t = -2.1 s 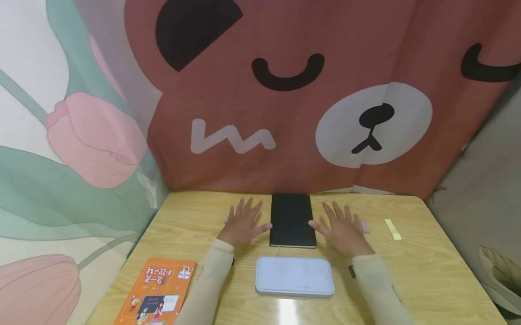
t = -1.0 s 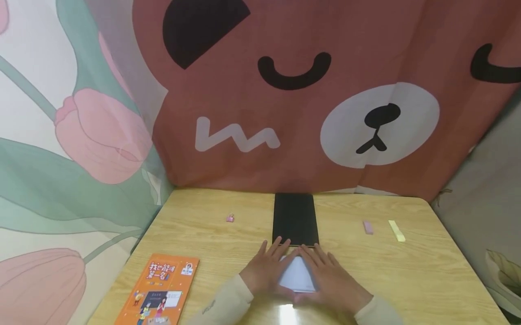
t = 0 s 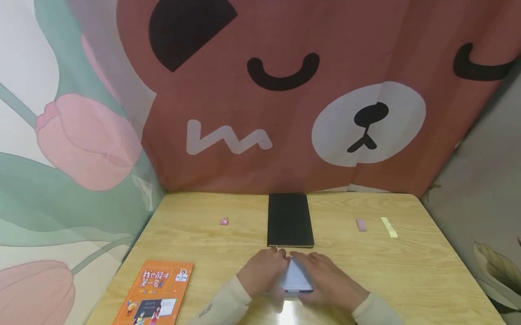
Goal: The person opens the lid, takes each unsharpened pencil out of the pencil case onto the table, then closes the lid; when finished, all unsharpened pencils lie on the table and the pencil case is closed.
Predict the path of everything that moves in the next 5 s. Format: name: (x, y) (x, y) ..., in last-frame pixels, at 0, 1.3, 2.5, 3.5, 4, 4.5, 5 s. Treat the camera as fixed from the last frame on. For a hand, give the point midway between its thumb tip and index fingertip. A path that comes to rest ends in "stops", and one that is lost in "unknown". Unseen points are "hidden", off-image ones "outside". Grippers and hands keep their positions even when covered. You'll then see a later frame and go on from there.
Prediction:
pale blue pencil case: (294, 274) (293, 272) (292, 262) stops
red pencil: hidden hidden (289, 261) (356, 259) (365, 266) stops
left hand: (286, 279) (271, 269) (269, 260) stops
right hand: (297, 274) (302, 252) (306, 266) (374, 264) (382, 272) (382, 271) (342, 265)

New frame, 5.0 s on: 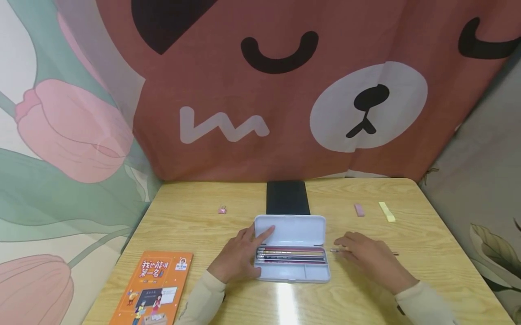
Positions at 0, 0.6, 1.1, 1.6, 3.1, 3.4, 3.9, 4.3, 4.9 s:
yellow pencil: (291, 251) (291, 251) (291, 251) (292, 250) (367, 260) stops
right hand: (340, 251) (304, 259) (306, 258) (308, 255) (380, 261) (363, 258) (315, 257) (302, 258) (307, 253)

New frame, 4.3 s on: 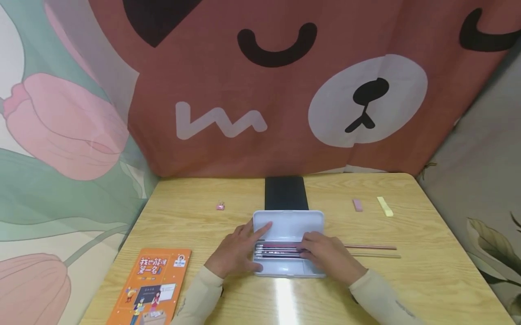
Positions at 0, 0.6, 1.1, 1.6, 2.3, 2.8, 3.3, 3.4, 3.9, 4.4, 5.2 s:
dark striped pencil: (288, 249) (288, 247) (330, 234) (361, 238) stops
dark gray pencil: hidden hidden hidden hidden hidden hidden hidden (289, 247) (288, 246) (300, 241) (360, 235)
right hand: (301, 254) (305, 249) (350, 238) (381, 242) (375, 242) (342, 244) (313, 251) (310, 251) (308, 252) (329, 244) (381, 237)

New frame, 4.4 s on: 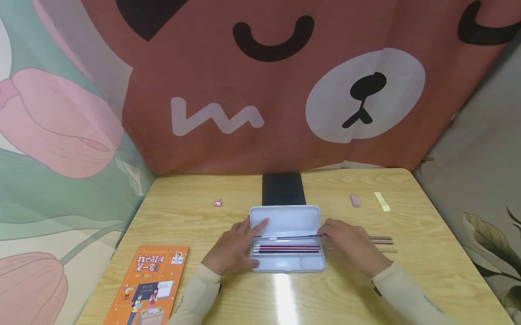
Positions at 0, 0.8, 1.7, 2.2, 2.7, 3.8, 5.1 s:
dark gray pencil: (298, 237) (358, 230) stops
red pencil: hidden hidden hidden (286, 247) (287, 247) (361, 253) (365, 256)
right hand: (326, 239) (378, 232) (348, 235) (310, 247) (310, 249) (387, 258) (352, 252)

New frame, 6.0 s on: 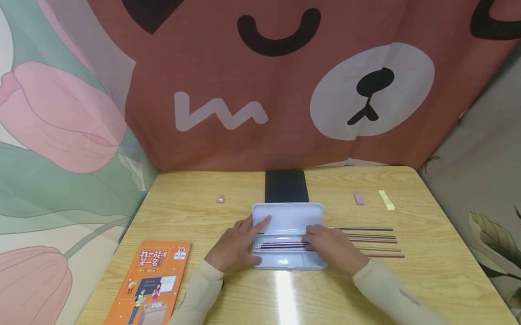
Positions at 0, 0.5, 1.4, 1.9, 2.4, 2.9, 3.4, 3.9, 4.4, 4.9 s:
pinkish red pencil: (289, 244) (296, 239) (359, 221) stops
dark blue pencil: (289, 247) (289, 247) (289, 247) (289, 247) (289, 247) (289, 247) (289, 245) (301, 243) (345, 247) (368, 263)
right hand: (309, 247) (318, 239) (378, 223) (375, 224) (347, 227) (308, 242) (304, 248) (321, 245) (369, 252) (391, 267)

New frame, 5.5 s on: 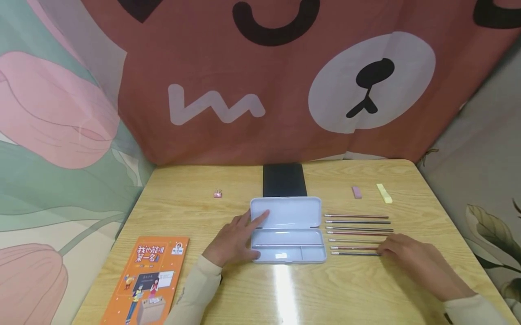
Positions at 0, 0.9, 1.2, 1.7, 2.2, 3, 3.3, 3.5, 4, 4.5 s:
red and white pencil: (288, 245) (288, 245) (288, 245) (288, 245) (297, 240) (367, 264) stops
left hand: (266, 233) (266, 233) (266, 233) (266, 233) (266, 233) (266, 232) (266, 232) (266, 232) (266, 233) (264, 222)
right hand: (380, 252) (314, 247) (308, 247) (308, 248) (318, 243) (391, 267) (392, 267) (391, 267) (383, 260) (333, 228)

